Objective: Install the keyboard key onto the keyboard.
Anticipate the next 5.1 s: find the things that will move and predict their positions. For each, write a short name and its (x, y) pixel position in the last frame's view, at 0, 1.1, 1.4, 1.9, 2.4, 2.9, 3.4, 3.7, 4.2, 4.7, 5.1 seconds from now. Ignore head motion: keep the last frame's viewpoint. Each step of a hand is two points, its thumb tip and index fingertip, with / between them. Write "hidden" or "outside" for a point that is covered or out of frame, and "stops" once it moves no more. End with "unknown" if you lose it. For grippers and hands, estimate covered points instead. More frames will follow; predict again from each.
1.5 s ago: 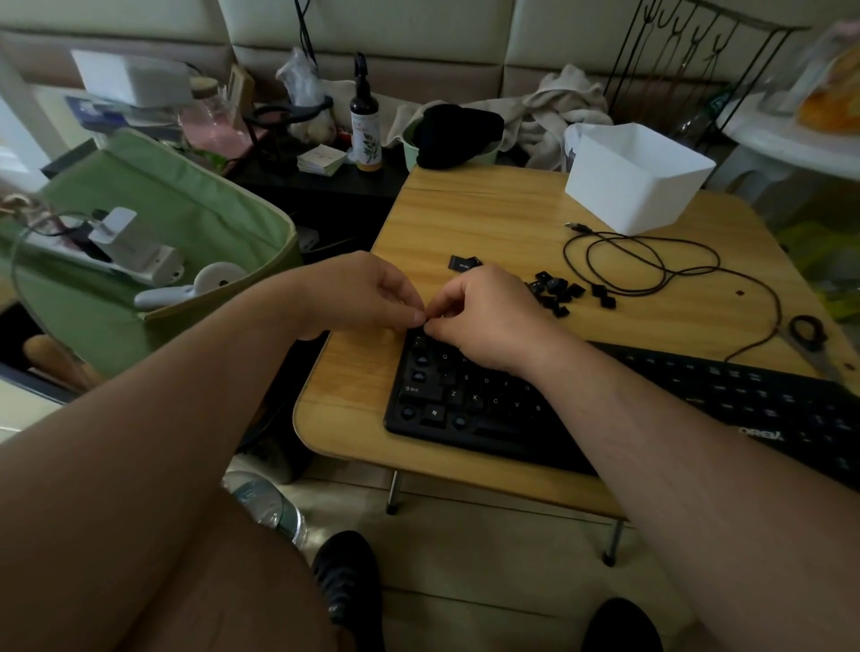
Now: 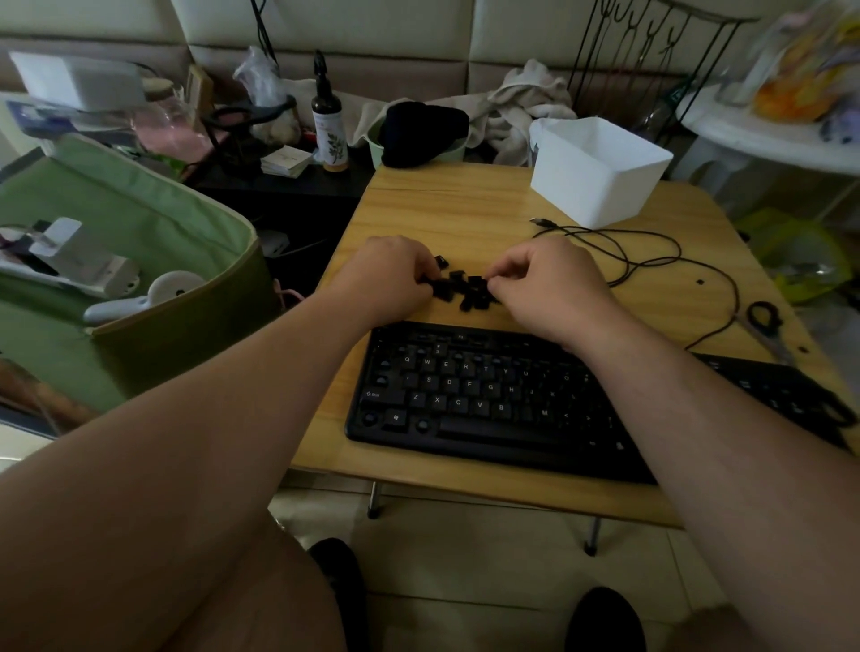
black Ctrl keycap: hidden (484, 287) (472, 293) (460, 317) (407, 350) (376, 410) stops
left hand: (428, 282)/(440, 273) (471, 308)/(493, 268) (466, 289)/(484, 270) (440, 327)/(474, 284) (371, 351)/(406, 306) (366, 409)/(382, 340) (360, 414)/(378, 338) (362, 410)/(378, 337) (359, 421)/(376, 343) (337, 423)/(364, 350) (355, 410)/(361, 354)
right hand: (493, 277)/(481, 279) (482, 306)/(484, 278) (475, 308)/(481, 300) (469, 327)/(461, 304) (394, 359)/(395, 344) (358, 415)/(369, 406) (356, 412)/(371, 411) (356, 408)/(370, 404) (354, 420)/(362, 401) (354, 407)/(364, 393) (358, 405)/(363, 396)

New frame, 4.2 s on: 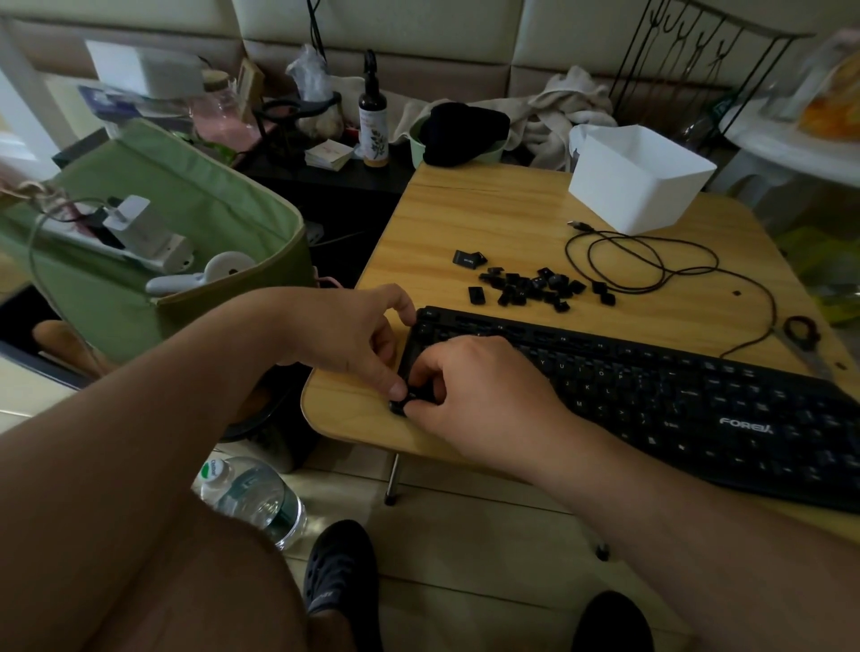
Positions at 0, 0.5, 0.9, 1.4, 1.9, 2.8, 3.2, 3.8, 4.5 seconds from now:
black Tab keycap: (476, 294) (476, 294) (476, 294) (476, 294) (476, 294) (476, 294) (503, 292) (551, 289) (505, 285)
left hand: (402, 400)/(419, 329) (381, 401)/(407, 336) (398, 390)/(404, 339) (399, 392)/(405, 344) (399, 394)/(405, 344) (481, 291)/(463, 278) (480, 284)/(483, 281) (533, 283)/(551, 271) (475, 260)/(491, 260)
right hand: (400, 398)/(407, 382) (402, 385)/(409, 373) (405, 384)/(408, 377) (401, 380)/(403, 380) (409, 381)/(411, 395) (523, 300)/(514, 308) (550, 298)/(541, 305) (558, 306)/(560, 282) (505, 298)/(507, 279)

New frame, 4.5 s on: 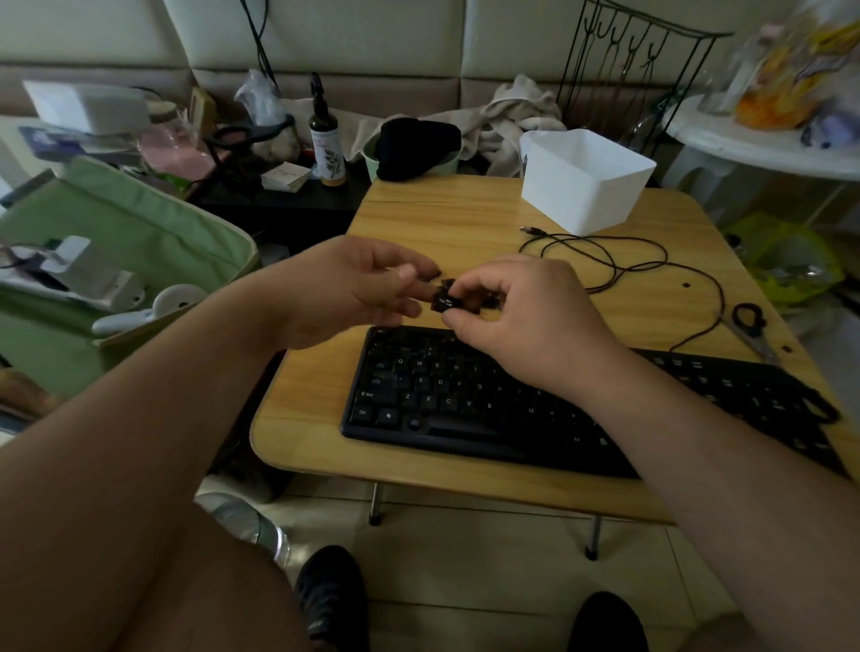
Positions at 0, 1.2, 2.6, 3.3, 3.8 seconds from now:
black Tab keycap: (443, 300) (377, 356) stops
left hand: (415, 276)/(434, 275) (376, 358)/(377, 324) (389, 345)/(394, 316) (476, 311)/(455, 307) (482, 310)/(491, 304)
right hand: (446, 312)/(447, 293) (378, 350)/(378, 356) (471, 303)/(462, 311) (500, 308)/(485, 304) (490, 317)/(477, 297)

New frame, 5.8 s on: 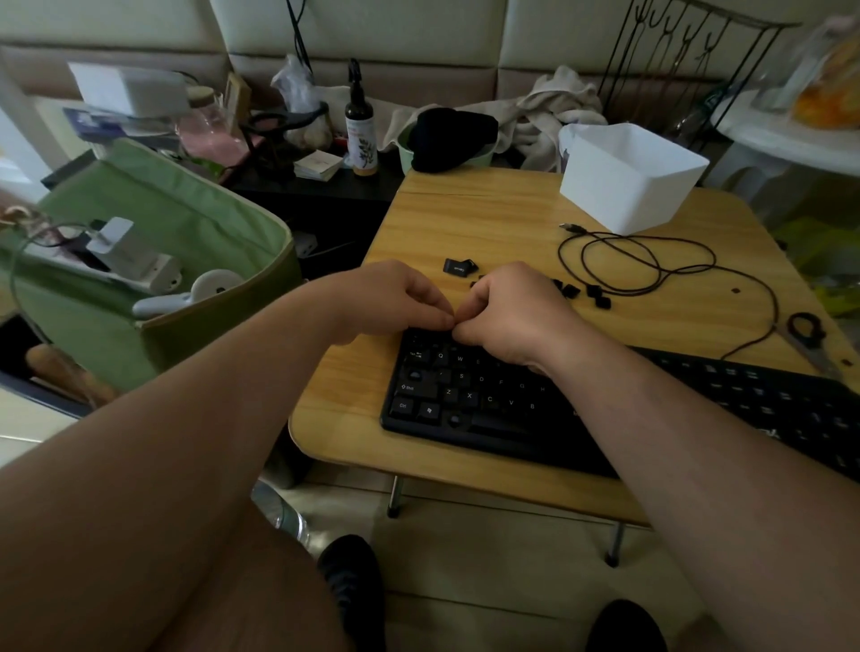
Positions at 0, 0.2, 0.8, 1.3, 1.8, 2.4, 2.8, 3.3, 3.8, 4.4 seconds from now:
small black keycap: hidden hidden hidden hidden hidden hidden hidden (527, 296) (541, 308) (548, 299)
left hand: (454, 321)/(454, 318) (455, 322)/(455, 319) (453, 324)/(456, 320) (454, 323)/(455, 320) (454, 321)/(454, 320) (454, 322)/(456, 315) (485, 299)/(479, 297) (532, 301)/(508, 298) (540, 293)/(516, 325) (548, 284)/(531, 322)
right hand: (454, 334)/(456, 331) (455, 334)/(458, 329) (451, 340)/(456, 333) (455, 339)/(459, 330) (450, 335)/(453, 326) (457, 320)/(461, 316) (546, 284)/(550, 282) (557, 278)/(558, 279) (543, 318)/(538, 290) (551, 314)/(555, 288)

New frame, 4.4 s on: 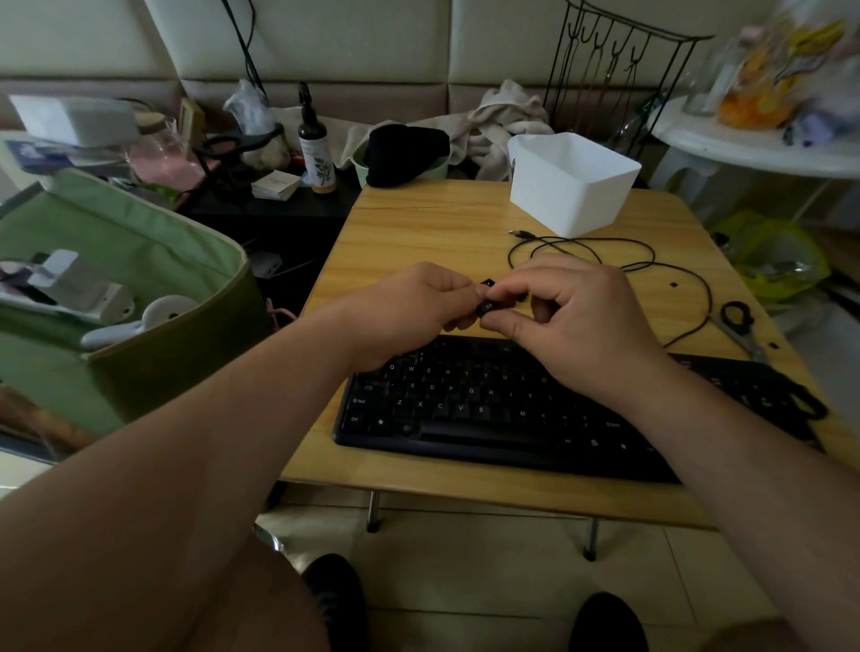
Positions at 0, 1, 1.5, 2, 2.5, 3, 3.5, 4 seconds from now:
small black keycap: (485, 305) (501, 266) (494, 336) (482, 340) (481, 343) stops
left hand: (485, 290)/(471, 327) (485, 274)/(501, 285) (457, 323)/(464, 320) (479, 328)/(481, 328) (476, 332)/(480, 329) (479, 338)/(479, 333) (441, 290)/(450, 276) (450, 282)/(450, 277)
right hand: (488, 319)/(489, 294) (506, 276)/(502, 262) (495, 339)/(494, 332) (483, 342)/(481, 337) (482, 346)/(482, 341) (481, 350)/(484, 352) (516, 309)/(515, 313) (517, 312)/(513, 311)

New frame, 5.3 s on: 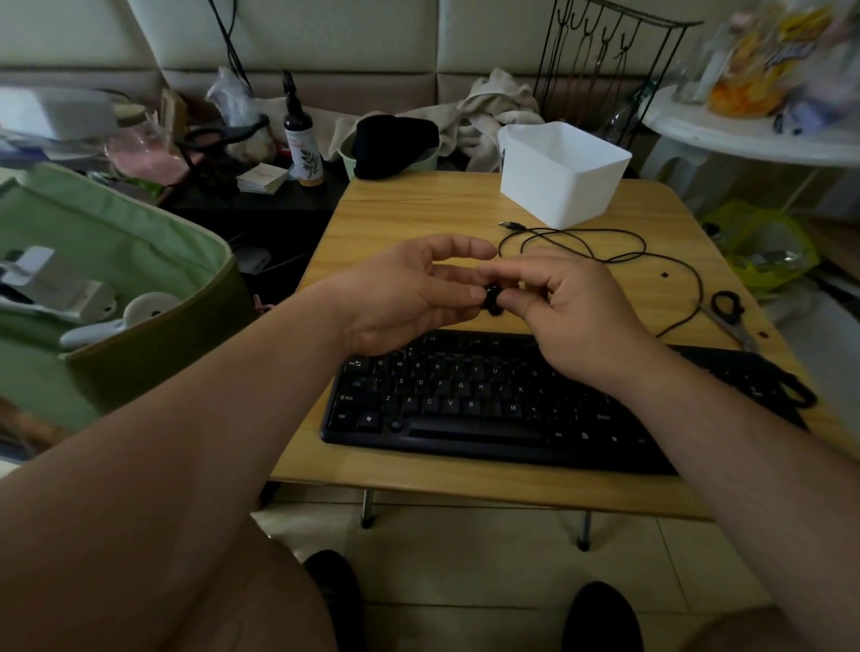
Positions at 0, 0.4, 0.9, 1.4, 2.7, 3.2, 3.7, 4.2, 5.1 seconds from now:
small black keycap: (493, 297) (465, 295) (415, 289) (375, 336) (373, 342) hidden hidden hidden hidden
wide black Caps Lock keycap: (394, 270) (394, 270) (394, 270) (394, 270) (394, 270) (397, 274) (412, 294) (425, 291) (369, 337)
left hand: (477, 300)/(495, 258) (455, 309)/(475, 267) (374, 280)/(383, 263) (375, 334)/(378, 315) (378, 318)/(376, 303) (400, 278)/(402, 253) (397, 297)/(413, 292) (407, 299)/(418, 285) (358, 342)/(362, 340)
right hand: (500, 298)/(477, 266) (464, 306)/(460, 284) (414, 296)/(413, 289) (367, 346)/(367, 337) (378, 324)/(379, 338) (459, 290)/(453, 297) (422, 299)/(414, 282) (409, 304)/(414, 286) (362, 343)/(366, 330)

